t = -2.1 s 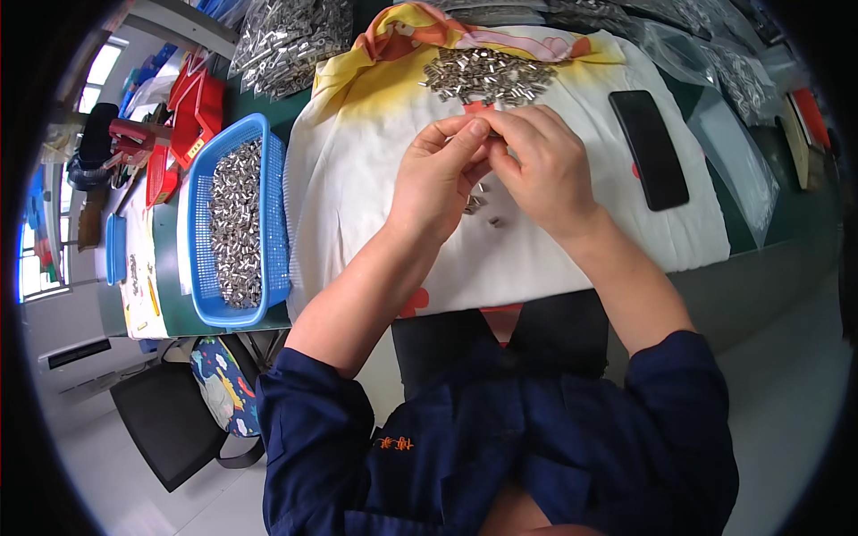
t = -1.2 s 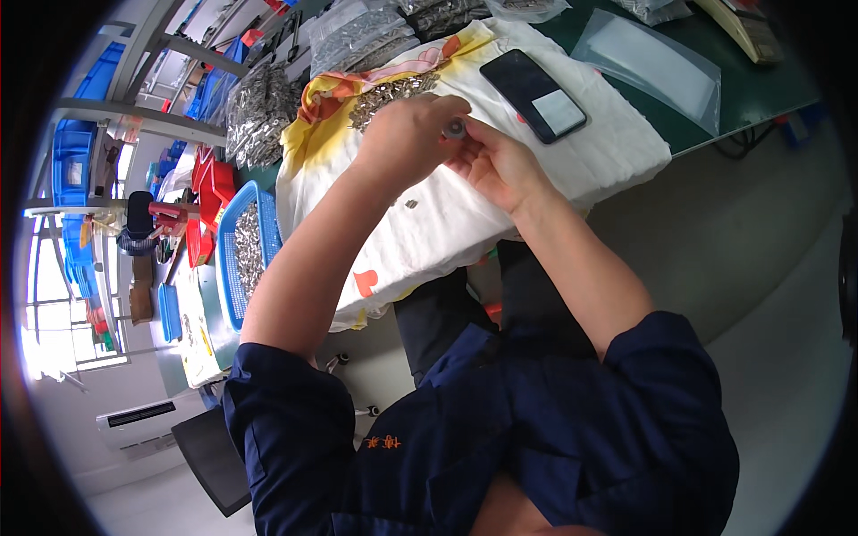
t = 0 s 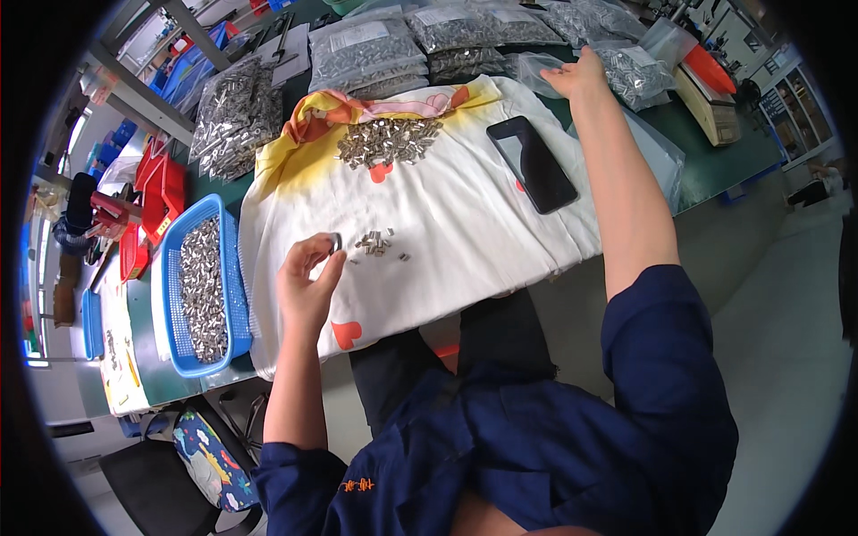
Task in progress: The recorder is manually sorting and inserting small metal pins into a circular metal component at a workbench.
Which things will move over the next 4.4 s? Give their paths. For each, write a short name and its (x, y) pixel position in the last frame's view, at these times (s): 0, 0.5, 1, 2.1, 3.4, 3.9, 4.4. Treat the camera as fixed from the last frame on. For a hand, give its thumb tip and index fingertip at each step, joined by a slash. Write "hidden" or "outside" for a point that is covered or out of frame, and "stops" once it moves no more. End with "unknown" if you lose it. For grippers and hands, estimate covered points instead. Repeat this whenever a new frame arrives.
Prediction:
round metal ring gauge: (337, 243) (308, 246) (300, 237) stops
white and yellow cloth with hearts: (409, 214) (409, 214) (409, 214) (397, 235) (394, 250) (405, 240) (388, 234)
left hand: (340, 256)/(327, 249) (310, 258)/(300, 251) (282, 291)/(265, 265) (260, 417)/(274, 375) (292, 399)/(325, 362) (267, 438)/(304, 386) (292, 444)/(275, 384)
right hand: (580, 49)/(560, 60) (591, 30)/(573, 53) (597, 55)/(558, 42) (308, 417)/(282, 412) (267, 365)/(267, 356) (311, 393)/(287, 378) (430, 302)/(437, 323)

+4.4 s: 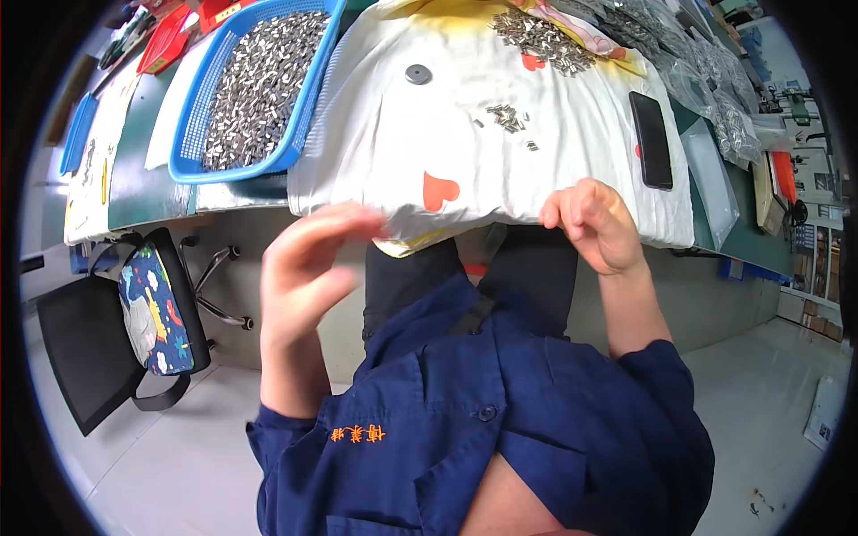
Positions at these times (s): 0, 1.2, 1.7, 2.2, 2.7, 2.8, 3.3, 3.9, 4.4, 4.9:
round metal ring gauge: (418, 74) (527, 86) (527, 71) (528, 72) (534, 93) (538, 97) (528, 73) (528, 74) (543, 110) (527, 69)
small metal pin: hidden hidden hidden hidden hidden (554, 61) (535, 80) (532, 80) hidden hidden
left hand: (349, 306)/(359, 209) (520, 103)/(531, 89) (520, 82)/(528, 67) (524, 83)/(524, 70) (525, 106)/(532, 92) (527, 109)/(535, 96) (525, 83)/(530, 70) (525, 86)/(527, 72) (530, 123)/(544, 107) (524, 80)/(527, 65)
right hand: (593, 199)/(576, 223) (541, 75)/(541, 69) (539, 87)/(537, 79) (539, 82)/(544, 76) (554, 74)/(554, 66) (555, 69)/(555, 60) (548, 81)/(542, 72) (539, 84)/(541, 79) (550, 68)/(550, 61) (553, 74)/(545, 68)

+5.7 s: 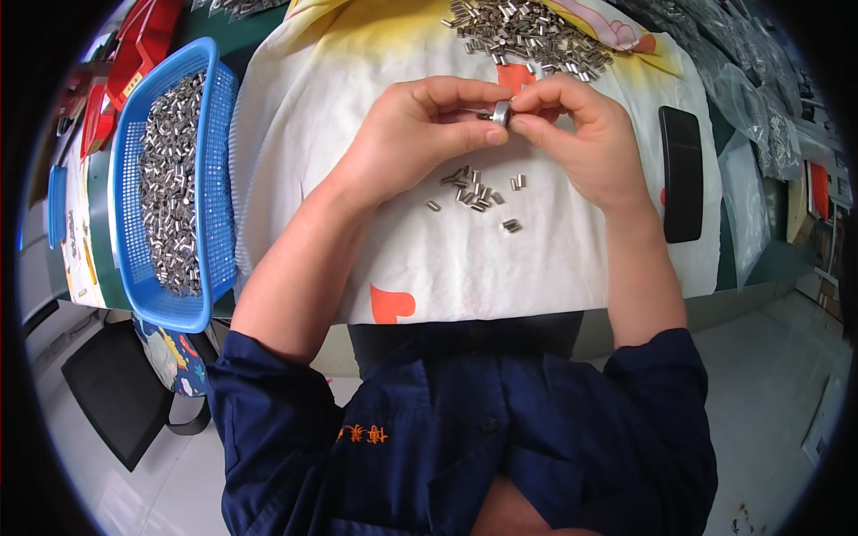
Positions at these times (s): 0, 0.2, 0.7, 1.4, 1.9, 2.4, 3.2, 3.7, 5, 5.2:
round metal ring gauge: (501, 114) (519, 153) (496, 106) (498, 100) (518, 143) (507, 132) (506, 114) (503, 118) (511, 171) (506, 138)
small metal pin: hidden (559, 69) (526, 88) (486, 105) (504, 145) (493, 135) hidden hidden hidden hidden
small metal pin: hidden hidden hidden hidden (571, 69) (537, 83) (517, 124) (491, 121) hidden hidden
left hand: (499, 132)/(504, 101) (503, 171)/(519, 137) (494, 128)/(502, 94) (495, 121)/(500, 85) (506, 163)/(519, 125) (503, 152)/(513, 117) (498, 130)/(509, 95) (501, 133)/(502, 104) (495, 192)/(518, 153) (499, 154)/(510, 122)
right hand: (523, 123)/(521, 106) (555, 86)/(552, 74) (543, 95)/(541, 88) (517, 107)/(519, 99) (564, 81)/(562, 70) (552, 85)/(550, 79) (532, 118)/(522, 110) (525, 126)/(526, 120) (558, 80)/(555, 65) (548, 91)/(546, 80)

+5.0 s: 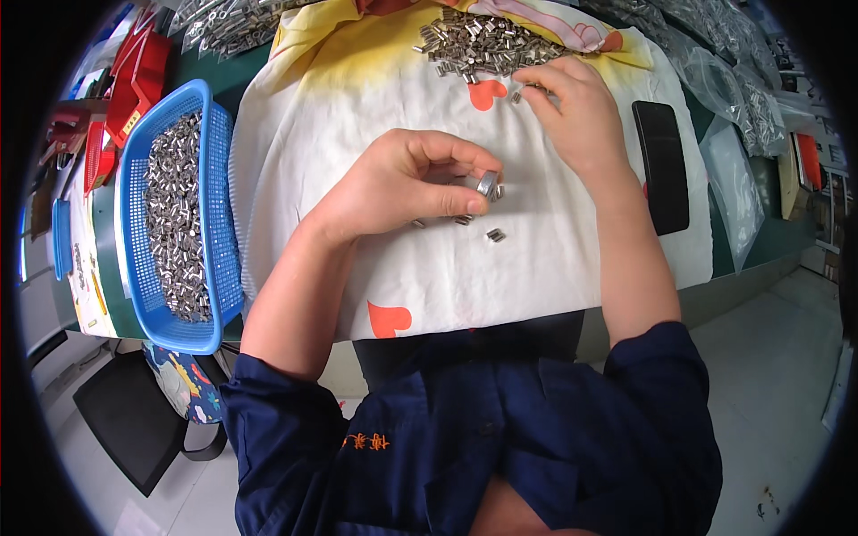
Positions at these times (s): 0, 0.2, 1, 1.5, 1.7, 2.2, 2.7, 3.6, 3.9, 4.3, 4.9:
round metal ring gauge: (488, 185) (479, 154) (466, 124) (473, 138) (482, 159) (467, 124) (468, 124) (476, 137) (471, 125) (470, 125) (491, 175)
small metal pin: (517, 90) (506, 100) (476, 130) (481, 137) hidden hidden hidden hidden hidden hidden hidden
small metal pin: hidden hidden hidden hidden (541, 87) (479, 129) (476, 130) hidden hidden hidden hidden
small metal pin: hidden hidden hidden hidden hidden hidden hidden (514, 92) (482, 130) (477, 132) hidden
left hand: (474, 206)/(493, 167) (474, 171)/(482, 138) (463, 140)/(465, 111) (472, 154)/(474, 124) (478, 174)/(485, 143) (466, 139)/(469, 109) (466, 143)/(471, 111) (471, 155)/(479, 120) (470, 141)/(472, 108) (471, 142)/(468, 111) (481, 195)/(493, 160)
right hand: (527, 91)/(523, 76) (520, 103)/(516, 92) (487, 133)/(488, 127) (498, 136)/(496, 123) (545, 101)/(544, 93) (494, 131)/(488, 121) (494, 132)/(493, 126) (523, 97)/(523, 92) (492, 134)/(490, 123) (492, 133)/(495, 129) (523, 94)/(521, 87)

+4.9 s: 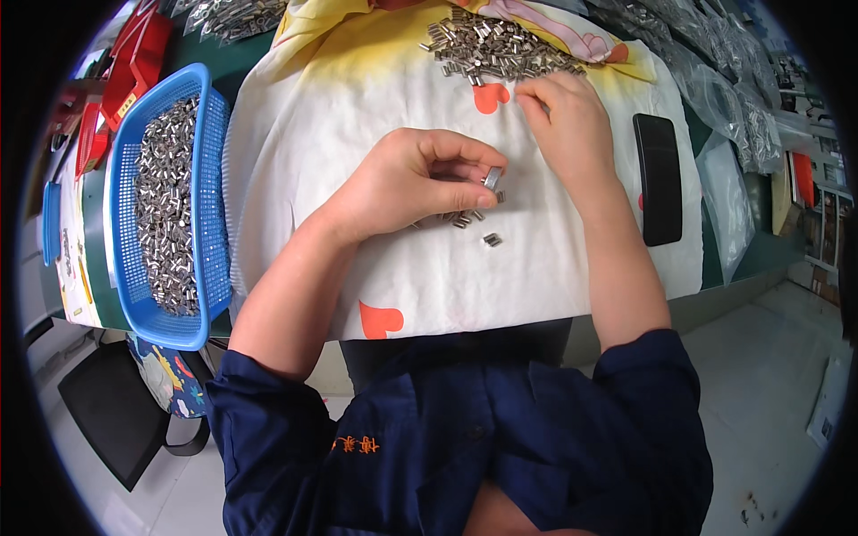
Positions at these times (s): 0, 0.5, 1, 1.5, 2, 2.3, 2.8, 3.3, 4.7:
round metal ring gauge: (492, 178) (475, 125) (476, 127) (486, 159) (483, 148) (478, 127) (474, 127) (481, 149) (479, 138)
small metal pin: hidden hidden hidden hidden (535, 96) (492, 131) (482, 133) hidden hidden
left hand: (481, 198)/(494, 163) (472, 140)/(475, 108) (471, 148)/(476, 113) (478, 177)/(489, 144) (479, 168)/(489, 134) (475, 143)/(479, 110) (472, 142)/(471, 114) (480, 163)/(483, 132) (479, 152)/(479, 122)
right hand: (527, 99)/(525, 92) (504, 129)/(495, 121) (496, 139)/(499, 133) (532, 111)/(529, 100) (549, 96)/(548, 91) (505, 128)/(501, 120) (494, 137)/(498, 134) (521, 114)/(521, 102) (503, 137)/(503, 126)

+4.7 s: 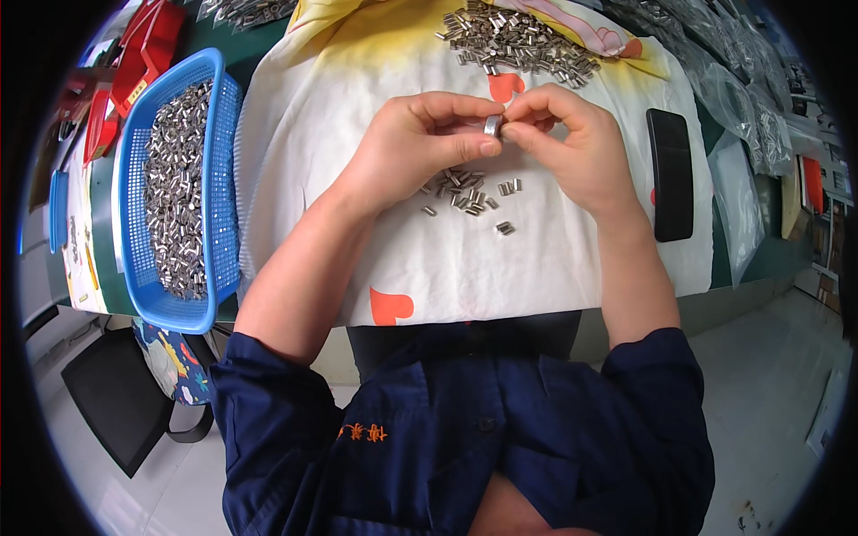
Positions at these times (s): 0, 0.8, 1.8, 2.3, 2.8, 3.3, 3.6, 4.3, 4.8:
round metal ring gauge: (493, 126) (489, 111) (506, 168) (494, 130) (495, 126) (485, 112) (489, 106) (424, 32) (433, 30)
small metal pin: hidden hidden hidden (551, 82) (536, 106) (503, 113) (504, 120) hidden hidden
left hand: (493, 140)/(494, 111) (485, 125)/(489, 98) (497, 181)/(513, 150) (489, 147)/(499, 114) (491, 143)/(499, 111) (484, 127)/(488, 96) (484, 121)/(490, 90) (424, 39)/(427, 22) (433, 35)/(440, 22)
right hand: (517, 126)/(517, 115) (515, 122)/(510, 110) (566, 78)/(566, 68) (565, 85)/(560, 72) (548, 102)/(544, 93) (522, 117)/(515, 108) (522, 122)/(518, 114) (462, 169)/(450, 160) (461, 181)/(445, 171)

